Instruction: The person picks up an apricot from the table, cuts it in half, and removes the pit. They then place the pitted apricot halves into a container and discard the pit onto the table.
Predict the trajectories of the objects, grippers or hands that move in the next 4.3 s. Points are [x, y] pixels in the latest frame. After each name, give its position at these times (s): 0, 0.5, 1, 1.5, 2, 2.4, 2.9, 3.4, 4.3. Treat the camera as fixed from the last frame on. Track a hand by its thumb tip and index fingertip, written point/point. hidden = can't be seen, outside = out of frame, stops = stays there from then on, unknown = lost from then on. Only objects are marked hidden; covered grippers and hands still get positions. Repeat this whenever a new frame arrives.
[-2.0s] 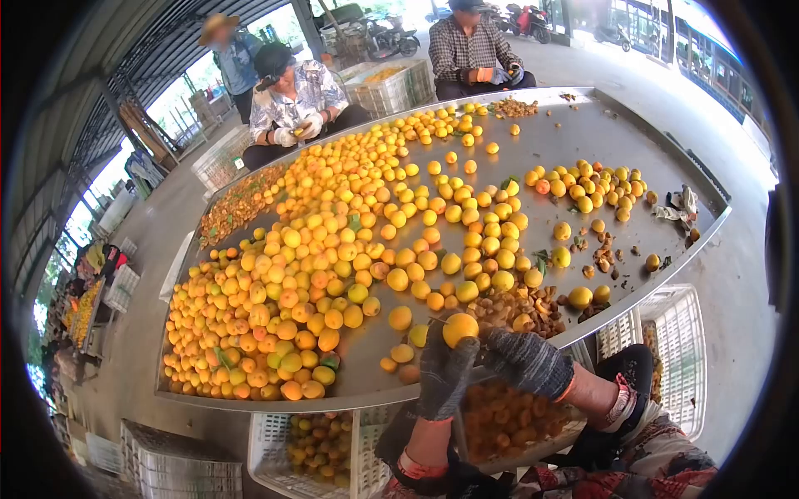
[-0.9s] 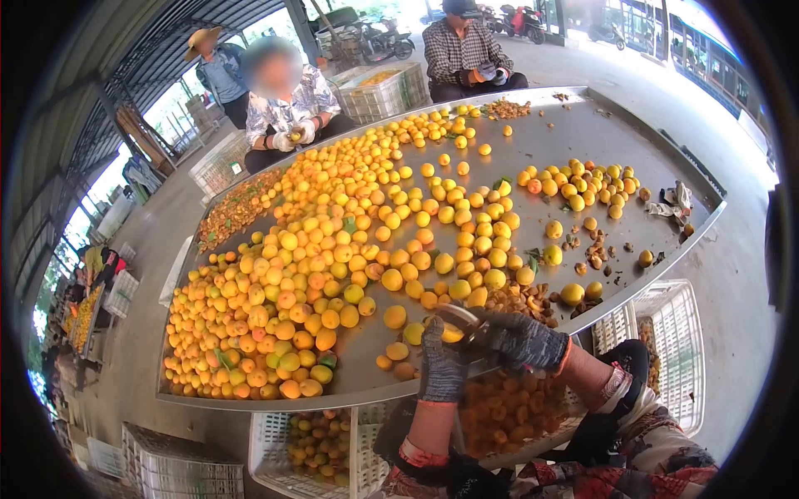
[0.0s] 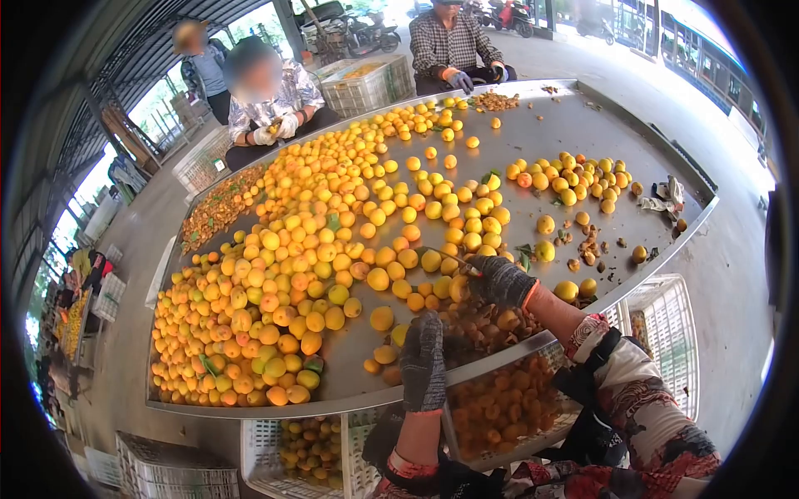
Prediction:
curved knife with red handle and scoop end: [467, 264] [461, 290] [470, 298] [527, 253] [517, 274] [509, 299] [511, 265] [526, 263] [500, 263]
yellow apricot: hidden hidden [429, 320] [433, 337] [438, 341] [443, 338] [449, 332] [453, 343] [457, 345]
left hand: [436, 329]/[434, 316] [431, 327]/[425, 317] [434, 330]/[411, 303] [409, 329]/[423, 317] [397, 328]/[427, 318] [426, 337]/[431, 329] [431, 331]/[432, 319] [471, 339]/[429, 316] [460, 339]/[446, 316]
right hand: [470, 287]/[463, 267] [468, 305]/[459, 287] [462, 312]/[451, 312] [471, 272]/[479, 253] [477, 282]/[477, 265] [467, 294]/[471, 280] [476, 270]/[471, 256] [488, 288]/[483, 251] [471, 280]/[465, 267]

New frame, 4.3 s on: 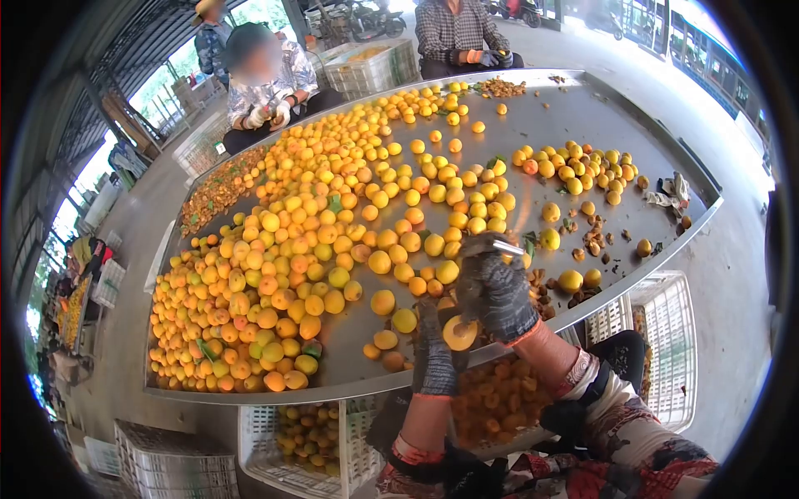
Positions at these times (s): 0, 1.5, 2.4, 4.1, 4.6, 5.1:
curved knife with red handle and scoop end: [508, 247] [489, 267] [457, 253] [500, 272] [480, 236] [420, 230]
yellow apricot: [459, 332] [449, 325] [453, 328] [487, 342] hidden hidden
left hand: [462, 326]/[449, 302] [426, 304]/[437, 295] [451, 326]/[426, 302] [484, 331]/[481, 321] [440, 327]/[449, 322] [387, 319]/[400, 312]
right hand: [477, 264]/[471, 251] [436, 298]/[440, 276] [429, 275]/[423, 262] [491, 295]/[487, 277] [479, 244]/[472, 243] [421, 251]/[420, 236]

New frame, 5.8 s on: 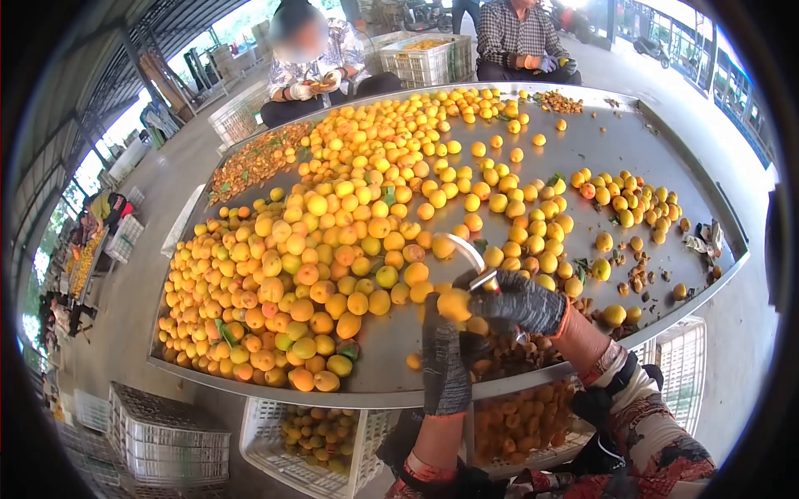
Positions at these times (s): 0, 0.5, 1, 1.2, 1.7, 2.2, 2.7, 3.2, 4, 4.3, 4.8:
curved knife with red handle and scoop end: [483, 277] [488, 336] [469, 335] [471, 330] [474, 331] [476, 330] [484, 331] [485, 330] [496, 336] [487, 349] [484, 334]
yellow-orange apricot: [454, 304] [427, 324] [444, 322] [453, 324] [458, 326] [465, 331] [470, 326] [473, 323] [467, 326] [460, 326] [474, 330]
left hand: [448, 323]/[442, 306] [410, 337]/[418, 307] [428, 335]/[443, 312] [443, 337]/[445, 316] [456, 334]/[461, 318] [457, 334]/[467, 320] [459, 333]/[466, 320] [473, 332]/[467, 317] [444, 324]/[471, 318] [446, 327]/[471, 326] [462, 331]/[466, 330]
right hand: [470, 307]/[460, 286] [494, 360]/[488, 330] [471, 362]/[471, 333] [477, 356]/[475, 327] [476, 374]/[480, 336] [485, 372]/[483, 346] [486, 367]/[493, 330] [486, 378]/[493, 326] [500, 370]/[498, 336] [498, 382]/[494, 344] [486, 383]/[479, 349]

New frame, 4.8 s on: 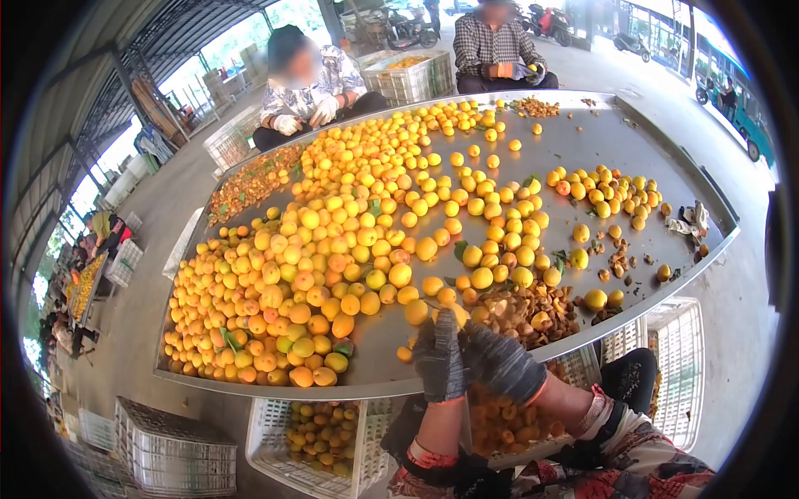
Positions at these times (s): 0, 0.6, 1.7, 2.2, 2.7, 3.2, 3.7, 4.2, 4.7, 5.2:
curved knife with red handle and scoop end: [463, 321] [498, 303] [527, 313] [550, 265] [544, 286] [548, 259] [500, 310] [534, 291] [519, 313] [538, 295]
yellow-orange apricot: [453, 317] [480, 319] [468, 324] [482, 339] [480, 341] [487, 339] [482, 335] [477, 330] [482, 324] hidden
left hand: [442, 317]/[447, 319] [469, 325]/[465, 316] [465, 321]/[465, 303] [459, 321]/[473, 312] [478, 337]/[457, 318] [476, 334]/[458, 316] [483, 317]/[476, 306] [446, 307]/[471, 305] [454, 306]/[476, 309] [513, 347]/[519, 344]
right hand: [470, 366]/[460, 335] [493, 331]/[494, 304] [529, 332]/[507, 330] [537, 275]/[521, 258] [519, 289]/[511, 281] [532, 266]/[522, 256] [478, 323]/[473, 285] [514, 298]/[507, 273] [498, 338]/[494, 320] [528, 315]/[523, 300]

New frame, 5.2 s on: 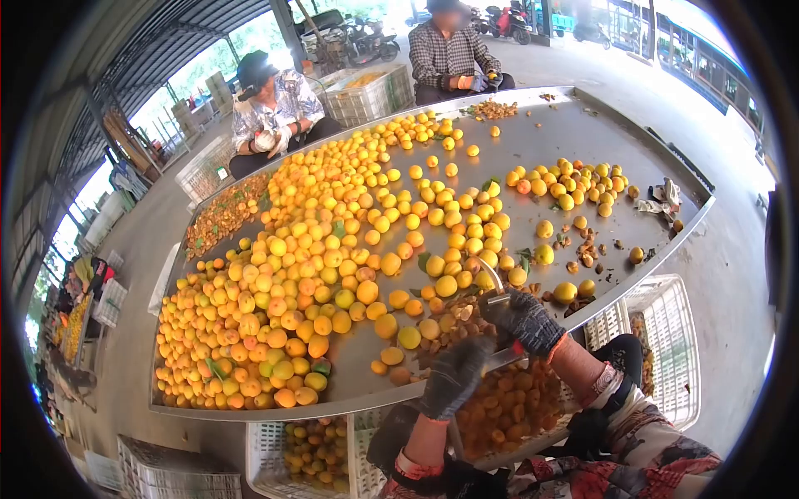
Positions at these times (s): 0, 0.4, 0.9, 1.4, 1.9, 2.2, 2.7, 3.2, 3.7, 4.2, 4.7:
curved knife with red handle and scoop end: [498, 297] [485, 251] [412, 237] [419, 297] [422, 327] [412, 332] [421, 320] [432, 335] [434, 335] [431, 329] [423, 324]
red-blushed orange apricot: hidden hidden hidden [397, 315] [383, 324] [387, 323] [402, 324] [408, 325] [414, 327] stops
left hand: [476, 351]/[484, 347] [464, 344]/[469, 333] [413, 324]/[428, 318] [401, 321]/[385, 305] [372, 341]/[392, 324] [376, 337]/[392, 321] [408, 331]/[402, 318] [402, 330]/[408, 321] [417, 330]/[416, 323] [409, 330]/[414, 321] [407, 329]/[413, 323]
right hand: [490, 318]/[484, 303] [481, 263]/[476, 263] [414, 244]/[410, 227] [413, 312]/[407, 303] [430, 350]/[425, 330] [417, 361]/[415, 343] [442, 358]/[422, 336] [447, 368]/[434, 332] [448, 368]/[429, 337] [438, 366]/[432, 340] [430, 367]/[430, 334]

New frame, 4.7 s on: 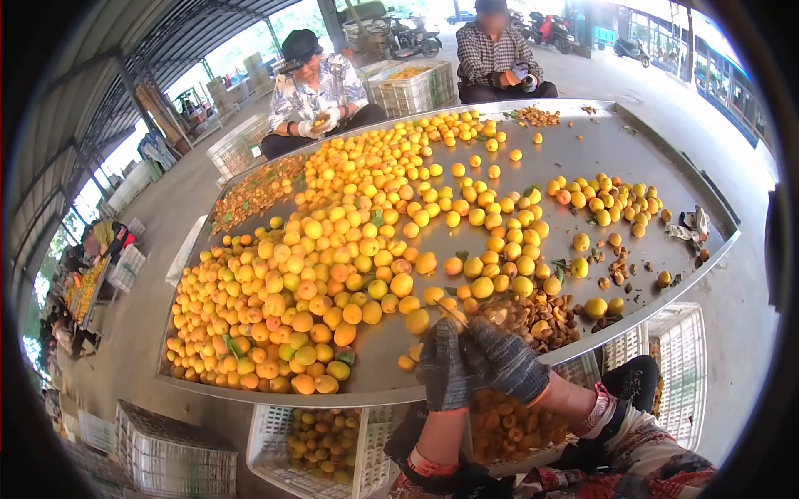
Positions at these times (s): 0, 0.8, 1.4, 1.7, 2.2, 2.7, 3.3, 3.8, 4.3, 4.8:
curved knife with red handle and scoop end: [462, 323] [469, 325] [473, 327] [474, 332] [476, 330] [479, 330] [488, 321] [484, 328] [514, 309] [494, 340]
red-blushed orange apricot: [454, 321] [458, 322] [464, 324] [459, 328] [467, 327] [463, 325] [475, 337] [473, 339] [452, 317] [454, 322]
left hand: [445, 327]/[450, 321] [451, 328]/[449, 321] [457, 329]/[455, 322] [462, 328]/[461, 322] [453, 327]/[455, 322] [462, 323]/[463, 323] [464, 332]/[466, 326] [466, 338]/[461, 326] [439, 321]/[452, 312] [455, 340]/[445, 325]
right hand: [463, 367]/[467, 334] [469, 361]/[471, 339] [474, 370]/[473, 346] [484, 368]/[473, 346] [480, 360]/[482, 345] [487, 363]/[478, 342] [475, 358]/[469, 318] [470, 365]/[469, 319] [509, 329]/[498, 301] [501, 363]/[498, 340]

